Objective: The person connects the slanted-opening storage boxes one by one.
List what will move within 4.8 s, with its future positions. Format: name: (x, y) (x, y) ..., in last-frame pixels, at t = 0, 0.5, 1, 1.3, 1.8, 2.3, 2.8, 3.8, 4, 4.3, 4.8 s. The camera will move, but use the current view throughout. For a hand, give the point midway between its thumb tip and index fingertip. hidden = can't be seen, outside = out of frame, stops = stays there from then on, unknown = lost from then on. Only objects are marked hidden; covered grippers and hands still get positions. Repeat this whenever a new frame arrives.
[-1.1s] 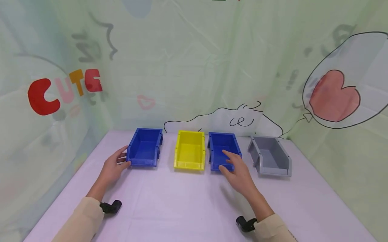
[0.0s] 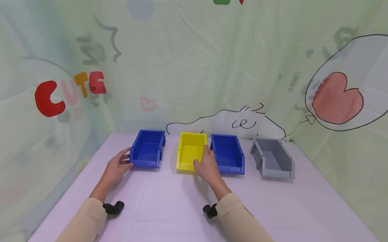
yellow storage bin: (192, 153) (191, 152) (190, 152) (190, 151) (187, 144) (181, 143) (178, 143) (178, 144) (178, 144) (177, 143) (175, 142)
right hand: (211, 151) (214, 153) (214, 153) (213, 152) (210, 147) (204, 145) (201, 146) (202, 146) (202, 145) (200, 144) (199, 141)

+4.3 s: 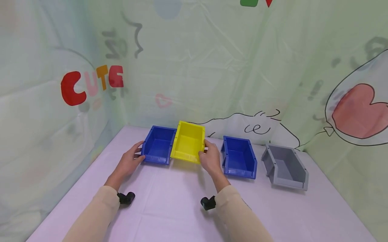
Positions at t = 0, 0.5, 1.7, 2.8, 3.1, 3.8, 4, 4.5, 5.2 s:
right hand: (212, 145) (211, 142) (188, 141) (179, 145) (179, 146) (179, 149) (179, 149) (179, 151) (179, 153)

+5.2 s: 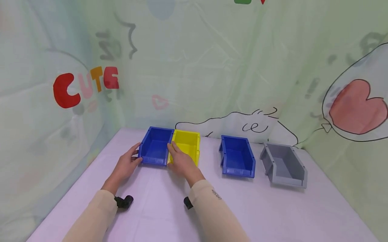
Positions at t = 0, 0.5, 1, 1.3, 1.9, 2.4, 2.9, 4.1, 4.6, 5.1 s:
right hand: (177, 154) (176, 151) (180, 145) (184, 143) (199, 142) (214, 140) (227, 140) (256, 151) (260, 156) (259, 157)

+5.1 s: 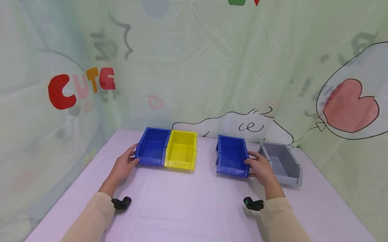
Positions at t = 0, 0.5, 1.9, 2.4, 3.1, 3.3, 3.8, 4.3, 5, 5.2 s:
blue storage bin: (232, 156) (232, 155) (222, 147) (217, 145) (214, 145) stops
right hand: (256, 156) (256, 155) (246, 147) (240, 145) (237, 145) stops

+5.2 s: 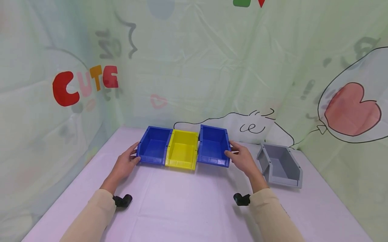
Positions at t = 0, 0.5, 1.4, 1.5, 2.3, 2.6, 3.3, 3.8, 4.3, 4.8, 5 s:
right hand: (236, 146) (236, 147) (236, 144) (236, 144) (220, 139) (213, 141) (206, 146) stops

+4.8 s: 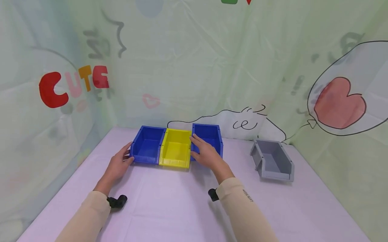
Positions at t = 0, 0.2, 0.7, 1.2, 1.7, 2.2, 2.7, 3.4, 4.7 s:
blue storage bin: (207, 143) (207, 142) (206, 145) (206, 147) (206, 148) stops

